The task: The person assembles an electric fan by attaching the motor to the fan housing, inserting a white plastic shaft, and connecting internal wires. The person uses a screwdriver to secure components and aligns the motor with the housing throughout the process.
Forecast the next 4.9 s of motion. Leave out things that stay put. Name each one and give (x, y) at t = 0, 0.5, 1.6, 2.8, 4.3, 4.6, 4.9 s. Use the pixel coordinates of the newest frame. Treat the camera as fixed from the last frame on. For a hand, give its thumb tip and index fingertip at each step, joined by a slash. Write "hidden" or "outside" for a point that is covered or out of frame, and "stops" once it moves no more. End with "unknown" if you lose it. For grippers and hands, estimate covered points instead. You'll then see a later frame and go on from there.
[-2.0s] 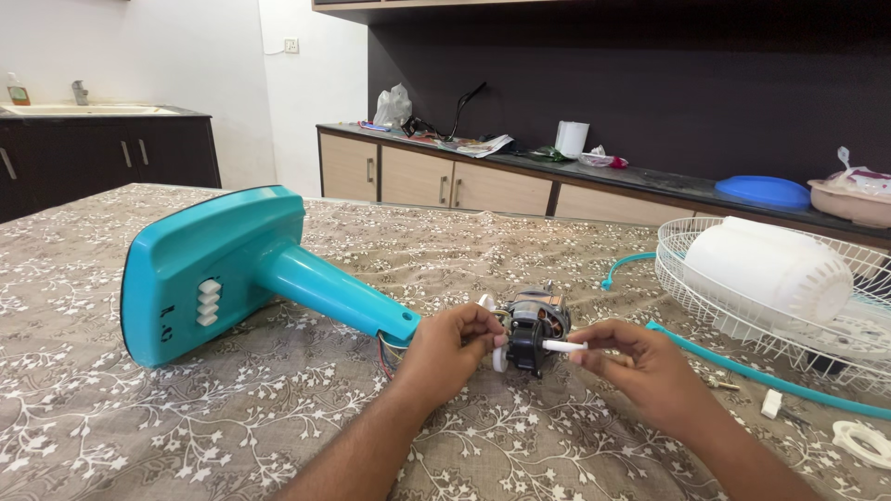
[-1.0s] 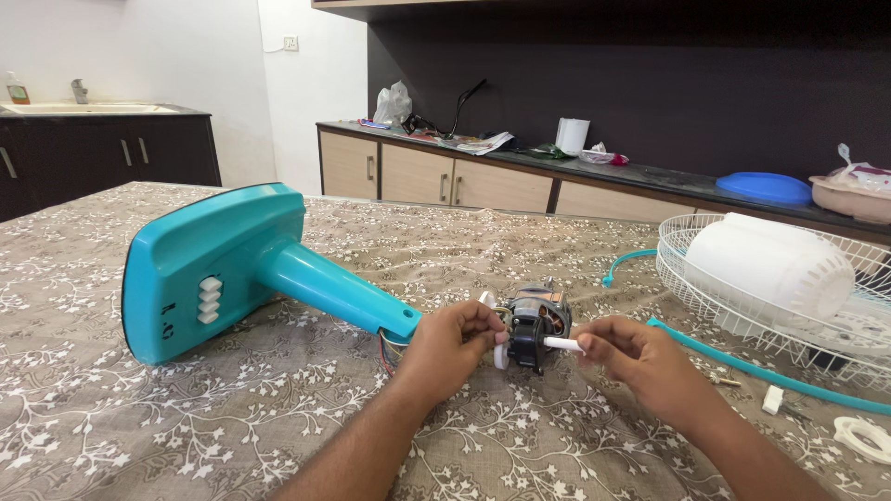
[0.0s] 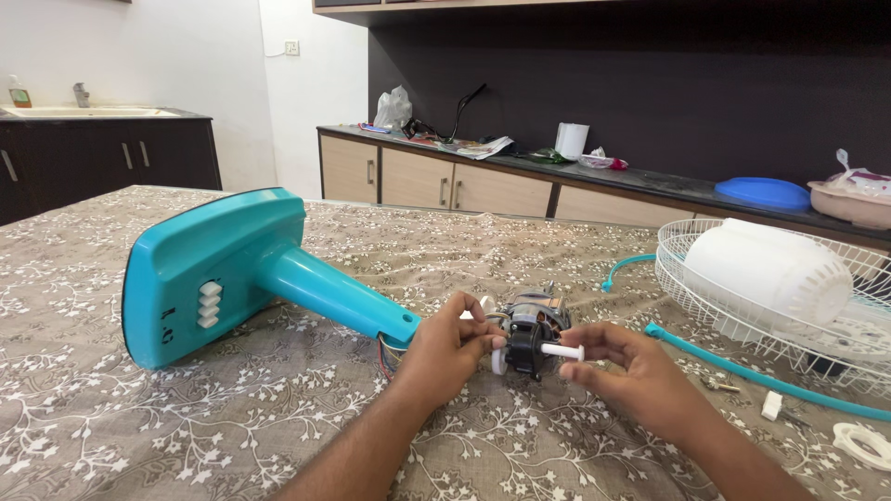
left hand: (496, 338)/(479, 322) (491, 337)/(477, 325) (486, 338)/(474, 327) (490, 333)/(476, 322) (359, 270)/(325, 284) (350, 278)/(331, 296) (372, 294)/(348, 296)
right hand: (569, 370)/(567, 344) (574, 355)/(565, 347) (575, 355)/(567, 351) (576, 363)/(578, 342) (570, 335)/(550, 347) (554, 346)/(544, 343) (531, 369)/(544, 343)

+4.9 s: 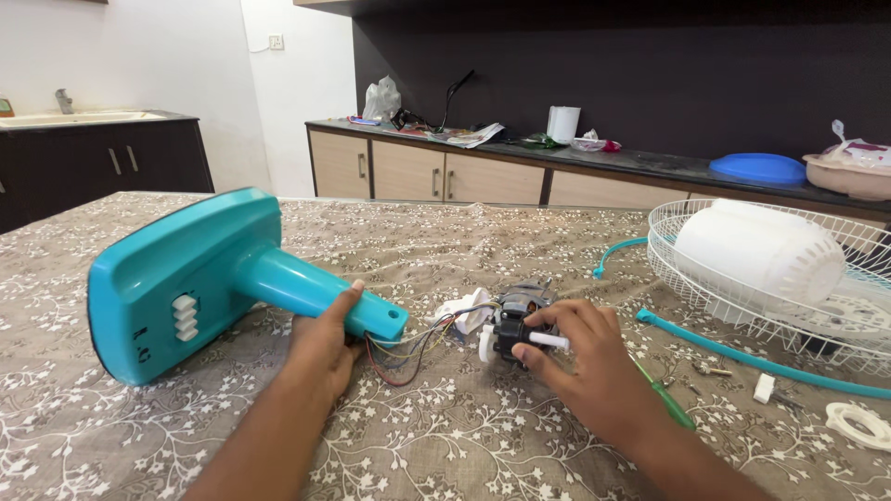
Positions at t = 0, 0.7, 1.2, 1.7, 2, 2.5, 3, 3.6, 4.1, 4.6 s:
teal fan base with neck: (213, 283) (206, 273) (192, 274) (206, 280) (200, 281) (180, 284) (174, 286) (167, 295) (172, 291) (165, 298)
fan motor with white shaft and bracket: (519, 324) (521, 330) (522, 332) (514, 351) (535, 301) stops
left hand: (358, 287)/(335, 290) (349, 270)/(336, 277) (354, 270)/(332, 268) (378, 273)/(353, 267) (375, 271)/(351, 264) (358, 264)/(334, 260) (359, 262)/(318, 261) (356, 257)/(331, 264) stops
right hand: (522, 357)/(535, 330) (486, 309)/(495, 279) (513, 295)/(520, 282) (505, 313)/(483, 281) (453, 369)/(437, 308) (420, 334)/(440, 337) (420, 311)/(416, 298) (430, 290)/(432, 283) (395, 340)/(403, 290) (424, 293)/(431, 289)

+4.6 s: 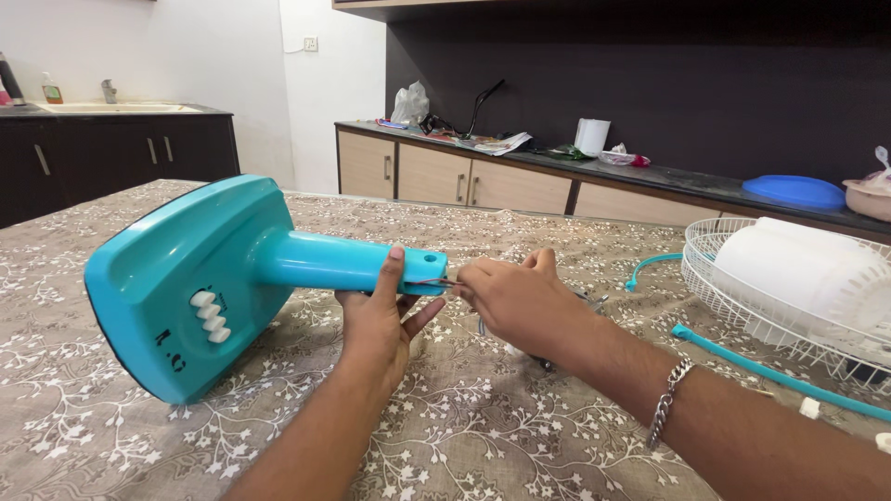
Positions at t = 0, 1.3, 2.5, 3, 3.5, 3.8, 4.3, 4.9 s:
teal fan base with neck: (226, 280) (221, 286) (226, 282) (259, 281) (274, 286) (270, 284) (278, 283) (277, 289)
fan motor with white shaft and bracket: (551, 354) (551, 354) (551, 354) (551, 354) (566, 342) (561, 361) (556, 357) (557, 353)
left hand: (398, 254)/(369, 260) (414, 259)/(369, 258) (447, 291)/(418, 263) (458, 310)/(417, 275) (462, 315)/(425, 285) (461, 293)/(426, 277) (461, 303)/(428, 290) (453, 300)/(450, 286)
right hand: (462, 293)/(468, 290) (462, 288)/(479, 300) (473, 302)/(474, 282) (492, 266)/(488, 262) (532, 294)/(543, 282) (536, 318)/(557, 282) (567, 300)/(546, 271) (544, 322)/(559, 295)

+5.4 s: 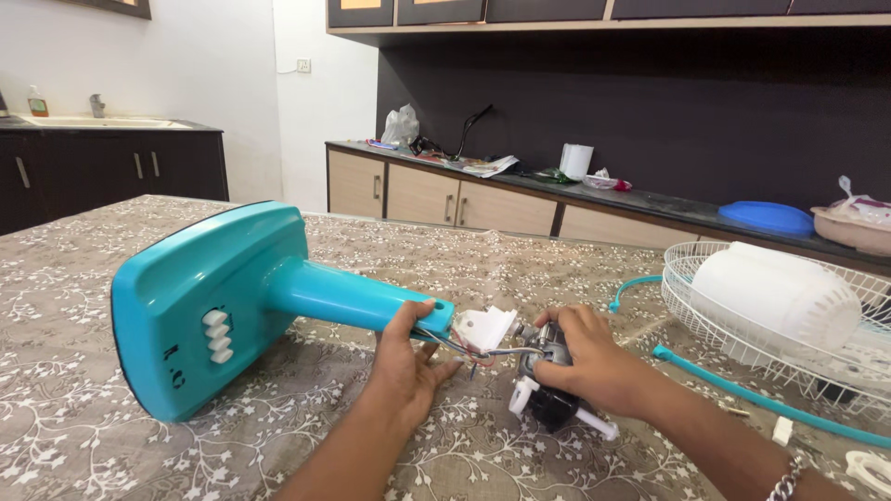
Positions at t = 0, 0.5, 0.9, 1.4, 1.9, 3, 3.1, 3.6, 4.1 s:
teal fan base with neck: (245, 305) (241, 300) (248, 300) (249, 303) (231, 269) (376, 264) (364, 264) (308, 273) (299, 271)
left hand: (426, 306)/(417, 307) (428, 310)/(441, 315) (435, 316)/(444, 320) (425, 314)/(433, 318) (412, 303)/(376, 307) (421, 303)/(381, 328) (419, 295)/(400, 313) (435, 307)/(418, 312) (403, 292)/(418, 299)
right hand: (540, 372)/(542, 328) (548, 369)/(588, 291) (545, 343)/(569, 334) (556, 334)/(542, 369) (549, 340)/(549, 360) (559, 342)/(549, 371) (561, 340)/(551, 369) (558, 339)/(545, 368) (558, 335)/(547, 375)

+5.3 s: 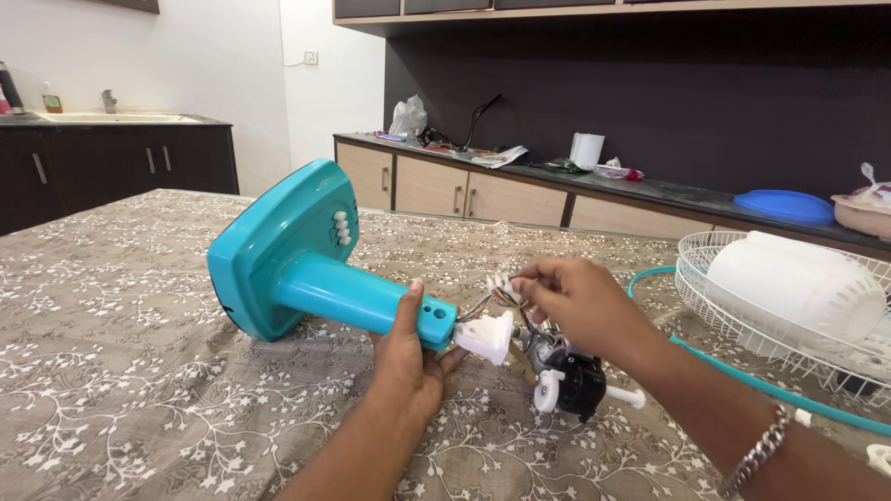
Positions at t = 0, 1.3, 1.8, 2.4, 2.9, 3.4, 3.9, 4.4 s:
teal fan base with neck: (306, 270) (315, 280) (323, 279) (331, 266) (333, 281) (317, 287) (334, 275) (338, 278)
fan motor with white shaft and bracket: (567, 374) (575, 384) (563, 396) (570, 374) (568, 374) (575, 344) (579, 365) (584, 371)
left hand: (417, 289)/(414, 298) (452, 296)/(421, 300) (461, 310)/(448, 308) (472, 320)/(458, 313) (460, 313)/(455, 317) (463, 324)/(473, 306) (472, 344)/(482, 313) (477, 341)/(485, 314)
right hand: (517, 285)/(515, 287) (498, 376)/(492, 312) (492, 377)/(511, 312) (571, 263)/(575, 262) (550, 353)/(577, 334) (557, 344)/(571, 291) (548, 326)/(563, 283) (527, 317)/(524, 308)

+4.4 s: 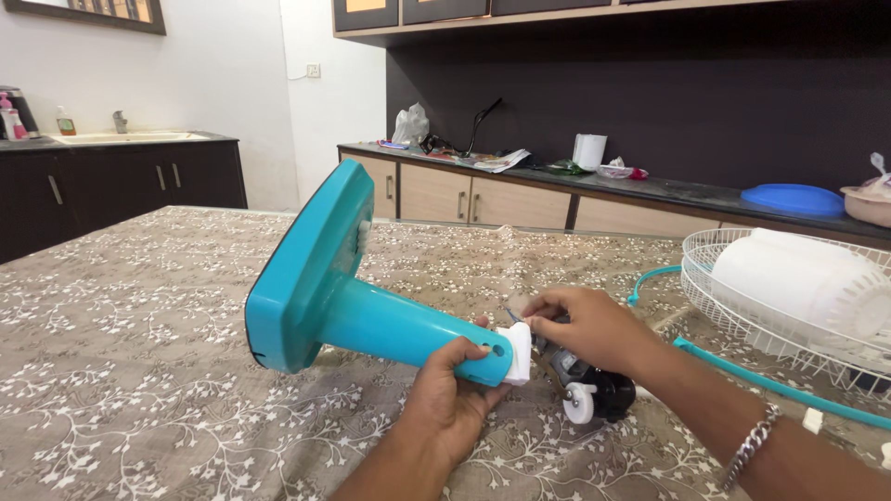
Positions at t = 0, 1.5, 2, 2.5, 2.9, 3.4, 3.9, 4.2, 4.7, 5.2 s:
teal fan base with neck: (340, 292) (336, 288) (325, 284) (327, 294) (319, 290) (327, 293) stops
left hand: (479, 349)/(487, 321) (476, 348)/(480, 330) (481, 357)/(453, 300) (475, 356)/(478, 319) (468, 363)/(464, 311) (468, 363)/(473, 324) (474, 363)/(481, 330) (467, 363)/(473, 334) stops
right hand: (529, 323)/(525, 314) (577, 306)/(581, 308) (592, 322)/(594, 317) (581, 317)/(586, 314) (587, 323)/(592, 317) (582, 313)/(582, 327) (624, 294)/(623, 297) (743, 364)/(759, 356) (780, 424)/(815, 418) (766, 394)/(777, 390)

